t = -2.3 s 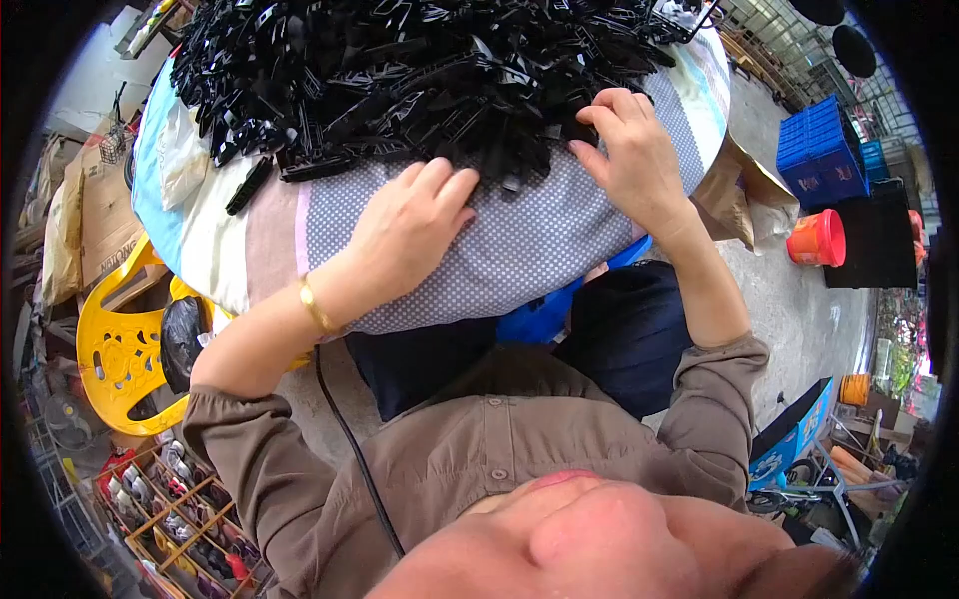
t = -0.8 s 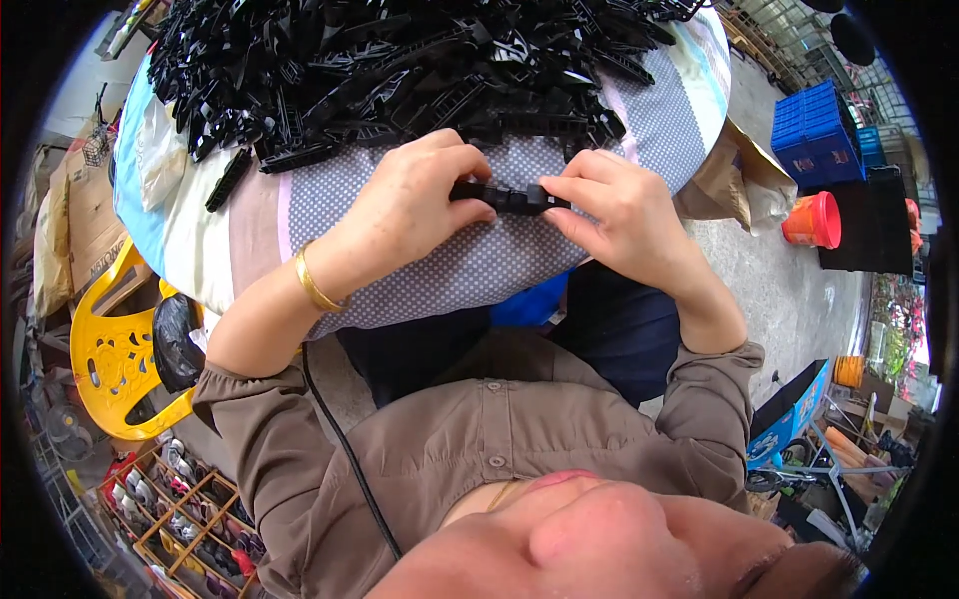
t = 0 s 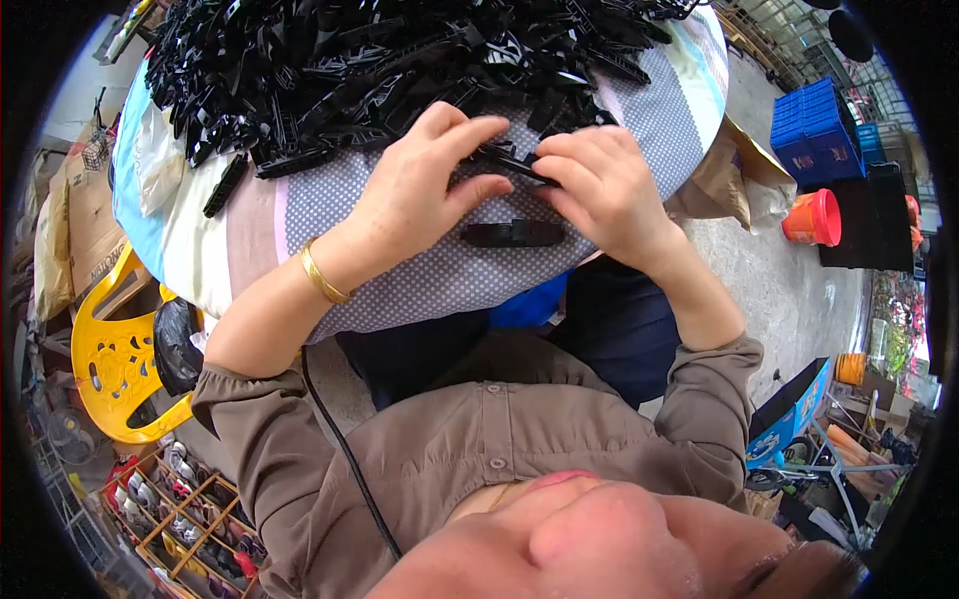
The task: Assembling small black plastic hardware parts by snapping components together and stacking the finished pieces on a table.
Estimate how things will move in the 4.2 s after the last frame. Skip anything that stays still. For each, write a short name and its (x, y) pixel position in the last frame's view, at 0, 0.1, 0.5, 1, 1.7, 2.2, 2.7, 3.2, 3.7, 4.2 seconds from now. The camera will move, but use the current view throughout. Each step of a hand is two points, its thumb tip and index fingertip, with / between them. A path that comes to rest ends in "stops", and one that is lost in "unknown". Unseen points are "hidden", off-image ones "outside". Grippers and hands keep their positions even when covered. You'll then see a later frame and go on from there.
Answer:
long black plastic latch: (506, 162) (510, 174) (535, 208) (487, 201) (508, 193) (513, 231) stops
long black plastic latch: hidden hidden hidden hidden hidden hidden (490, 159) (498, 186) (501, 189) (513, 210)
small black plastic cap: hidden hidden (560, 146) (573, 178) (547, 191) hidden hidden hidden hidden hidden
small black plastic cap: hidden hidden hidden hidden hidden hidden (567, 139) (530, 185) hidden hidden
left hand: (502, 184)/(490, 141) (490, 189)/(492, 147) (501, 229)/(531, 178) (485, 209)/(504, 190) (481, 207)/(474, 185) (449, 130)/(421, 102) (456, 179)/(465, 164) (461, 201)/(457, 179) (483, 201)/(472, 186) (401, 137)/(399, 109)
right hand: (547, 194)/(544, 172) (549, 206)/(548, 179) (559, 163)/(560, 128) (574, 182)/(566, 155) (562, 205)/(554, 175) (576, 148)/(586, 114) (573, 164)/(568, 139) (546, 200)/(536, 169) (529, 199)/(519, 169) (598, 141)/(600, 103)

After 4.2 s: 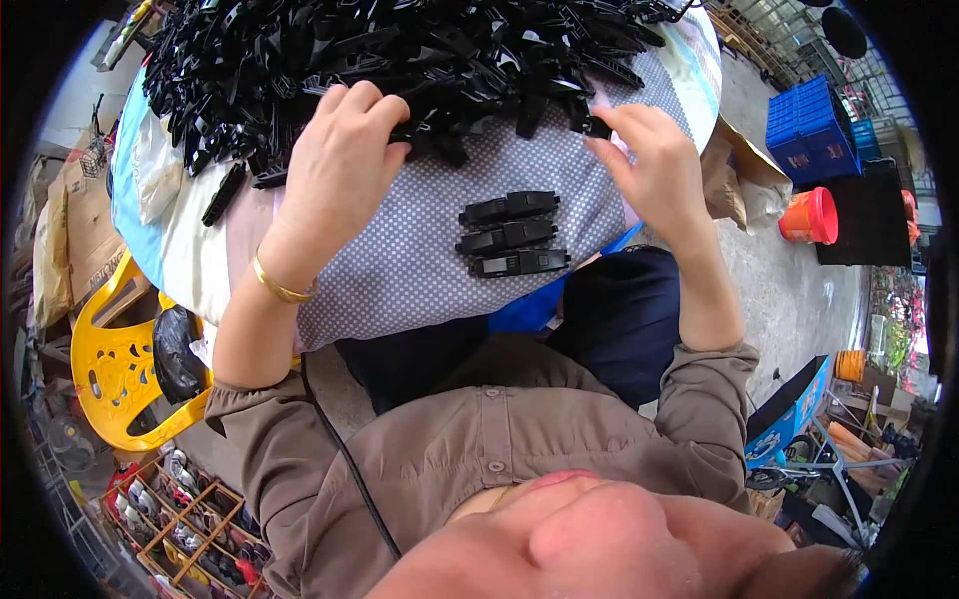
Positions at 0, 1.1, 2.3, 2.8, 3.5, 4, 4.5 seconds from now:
long black plastic latch: (420, 138) (499, 179) (461, 146) (493, 181) (497, 235) stops
long black plastic latch: hidden hidden hidden hidden (353, 151) (423, 128) (478, 188)
small black plastic cap: (595, 127) (532, 172) hidden hidden hidden hidden hidden
small black plastic cap: hidden hidden (542, 121) (534, 173) hidden hidden hidden
small black plastic cap: hidden hidden hidden hidden hidden (511, 166) (514, 186)
left hand: (396, 146)/(394, 118) (473, 187)/(466, 170) (458, 157)/(454, 109) (465, 195)/(464, 175) (333, 168)/(341, 131) (440, 149)/(433, 67) (457, 199)/(450, 175)
right hand: (592, 146)/(593, 108) (548, 186)/(537, 156) (535, 132)/(539, 105) (548, 189)/(542, 160) (485, 178)/(474, 140) (527, 174)/(513, 151) (529, 200)/(519, 172)

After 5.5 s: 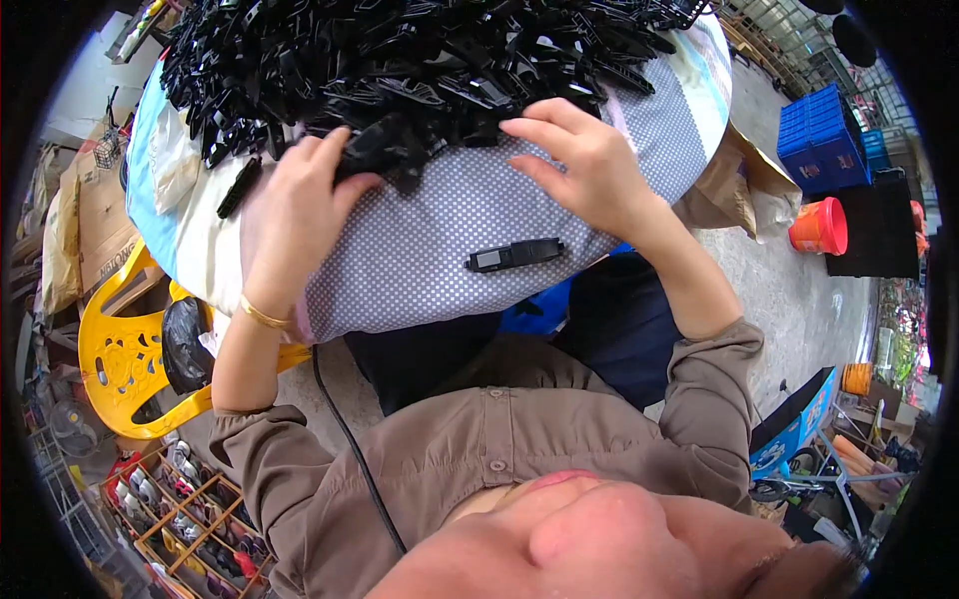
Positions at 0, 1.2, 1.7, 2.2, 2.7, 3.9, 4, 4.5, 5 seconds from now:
long black plastic latch: (375, 147) (489, 185) (501, 203) (513, 237) (507, 240) (507, 240) (507, 240) (507, 240) hidden
long black plastic latch: hidden hidden hidden hidden (411, 130) (510, 204) (526, 223) (528, 264) (528, 264)
small black plastic cap: hidden (564, 151) (542, 201) hidden hidden hidden hidden hidden hidden
small black plastic cap: hidden hidden hidden hidden (528, 161) (531, 202) hidden hidden hidden
left hand: (366, 181)/(338, 137) (469, 197)/(476, 165) (480, 223)/(482, 186) (483, 232)/(472, 200) (376, 133)/(375, 115) (489, 220)/(482, 203) (507, 239)/(496, 221) (505, 233)/(504, 201) (503, 224)/(501, 200)
right hand: (517, 162)/(510, 130) (569, 165)/(564, 135) (557, 215)/(544, 183) (530, 234)/(522, 204) (526, 175)/(517, 142) (530, 217)/(516, 179) (548, 184)/(542, 136) (551, 221)/(548, 180) (583, 170)/(563, 151)

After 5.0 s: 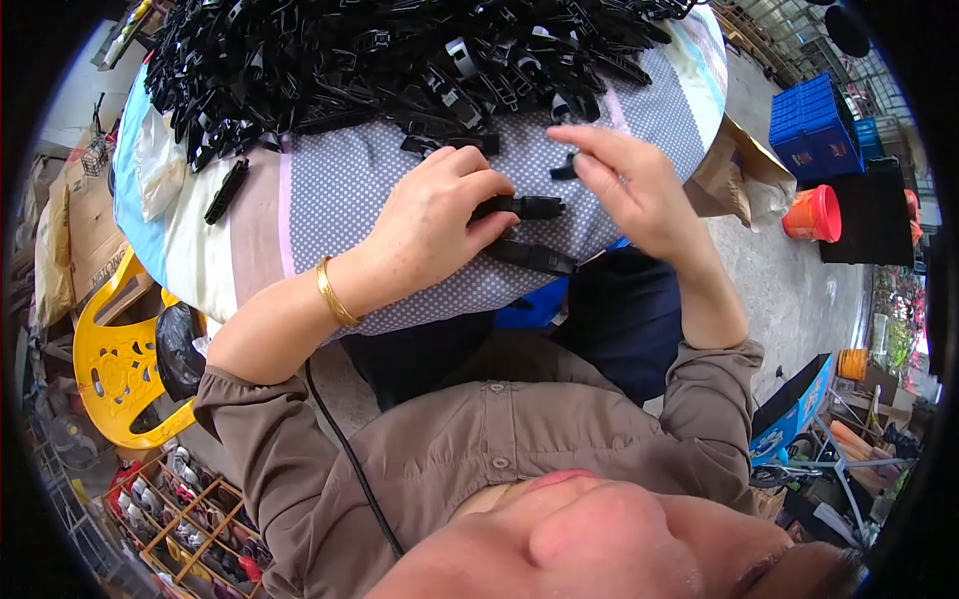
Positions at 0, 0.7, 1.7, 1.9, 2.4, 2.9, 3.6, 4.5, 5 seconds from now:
long black plastic latch: (517, 207) (525, 203) (526, 235) (526, 235) (526, 235) (526, 235) hidden hidden hidden
long black plastic latch: hidden hidden (522, 200) (503, 195) (507, 194) (509, 193) (524, 252) stops
long black plastic latch: hidden hidden hidden hidden hidden hidden hidden (434, 108) (500, 174)
small black plastic cap: (566, 169) (539, 203) hidden hidden hidden hidden hidden hidden hidden
small black plastic cap: hidden hidden (577, 143) (568, 151) (562, 179) (547, 190) hidden hidden hidden
small black plastic cap: hidden hidden hidden hidden hidden hidden hidden (545, 174) (562, 159)
left hand: (502, 218)/(500, 193) (506, 224)/(499, 202) (490, 214)/(524, 180) (475, 205)/(487, 168) (515, 215)/(505, 187) (479, 206)/(475, 185) (407, 123)/(422, 98) (418, 119)/(438, 83) (500, 195)/(495, 153)
right hand: (583, 163)/(563, 143) (543, 218)/(537, 191) (574, 148)/(575, 125) (564, 169)/(552, 126) (575, 193)/(559, 165) (564, 202)/(548, 172) (521, 181)/(507, 142) (553, 165)/(542, 155) (570, 184)/(561, 152)

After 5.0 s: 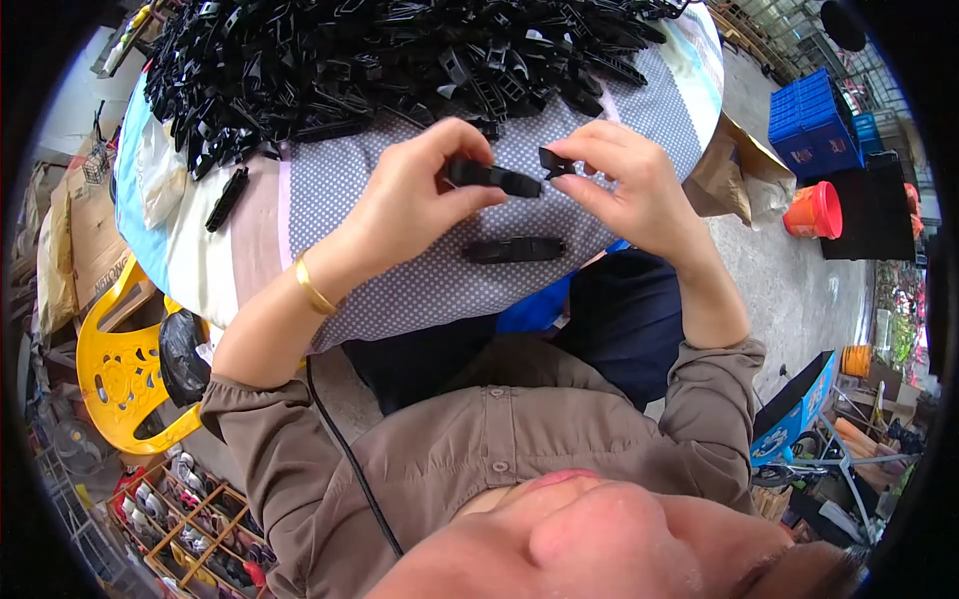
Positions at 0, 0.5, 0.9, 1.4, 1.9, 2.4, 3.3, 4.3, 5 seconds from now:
long black plastic latch: (494, 178) (504, 191) (506, 231) (516, 233) (516, 233) (516, 233) (516, 233) hidden hidden
long black plastic latch: hidden hidden hidden hidden hidden (501, 146) (512, 192) (539, 229) (539, 229)
small black plastic cap: (556, 162) (536, 186) hidden hidden hidden hidden hidden hidden hidden
small black plastic cap: hidden hidden (440, 164) (448, 160) (560, 135) (560, 184) (546, 193) hidden hidden
small black plastic cap: hidden hidden hidden hidden hidden hidden hidden (555, 131) (564, 150)
left hand: (495, 199)/(489, 158) (481, 207)/(479, 182) (403, 200)/(386, 158) (346, 178)/(294, 133) (494, 156)/(477, 85) (484, 186)/(481, 129) (491, 205)/(488, 176) (495, 172)/(502, 123) (490, 210)/(483, 185)
right hand: (564, 187)/(555, 155) (548, 196)/(532, 169) (540, 226)/(532, 201) (459, 172)/(446, 137) (564, 151)/(547, 114) (572, 202)/(560, 171) (557, 211)/(549, 181) (567, 145)/(554, 127) (562, 158)/(554, 137)

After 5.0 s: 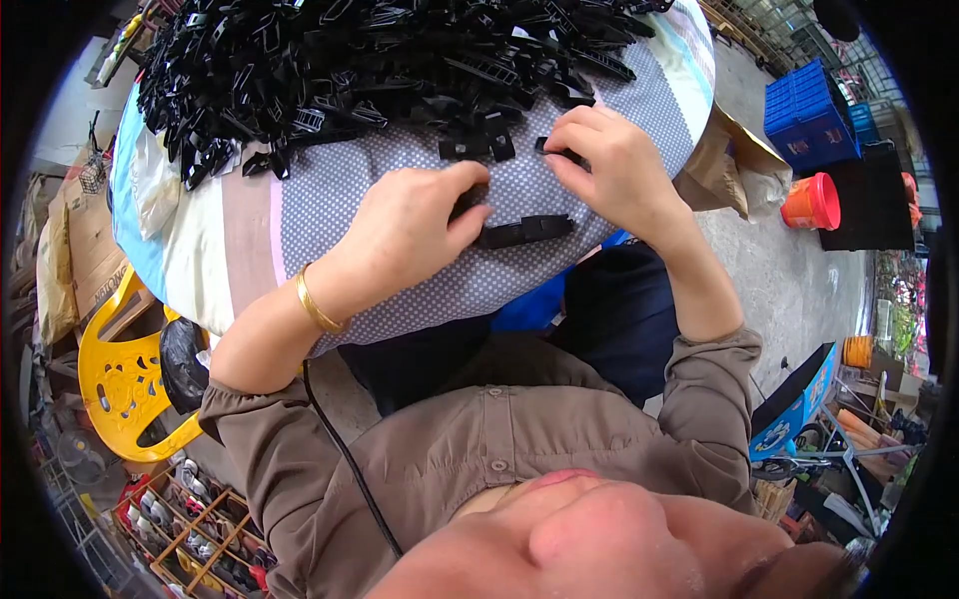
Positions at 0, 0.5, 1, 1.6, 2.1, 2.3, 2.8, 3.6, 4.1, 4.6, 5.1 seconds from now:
long black plastic latch: (469, 199) (475, 181) (484, 189) (511, 225) (511, 225) (511, 225) (511, 225) (511, 225) hidden hidden hidden
long black plastic latch: hidden hidden hidden hidden (499, 164) (486, 179) (495, 187) (507, 198) (504, 229) stops
long black plastic latch: hidden hidden hidden hidden hidden hidden hidden hidden hidden (456, 134) (485, 187)
small black plastic cap: (554, 148) (515, 167) (525, 183) hidden hidden hidden hidden hidden hidden hidden hidden
small black plastic cap: hidden (500, 138) (500, 138) (500, 138) (568, 144) (554, 147) (532, 220) (529, 195) hidden hidden hidden
left hand: (480, 211)/(473, 185) (465, 197)/(462, 168) (457, 199)/(454, 177) (370, 127)/(373, 99) (468, 224)/(495, 209) (449, 200)/(477, 190) (471, 197)/(501, 172) (476, 216)/(479, 194) (377, 105)/(380, 76) (445, 166)/(440, 132) (467, 198)/(479, 169)
right hand: (553, 157)/(544, 136) (534, 186)/(518, 150) (545, 195)/(530, 169) (515, 176)/(517, 138) (544, 146)/(547, 123) (544, 153)/(541, 139) (539, 228)/(533, 200) (525, 211)/(527, 185) (476, 149)/(471, 114) (534, 149)/(519, 122) (549, 161)/(548, 133)

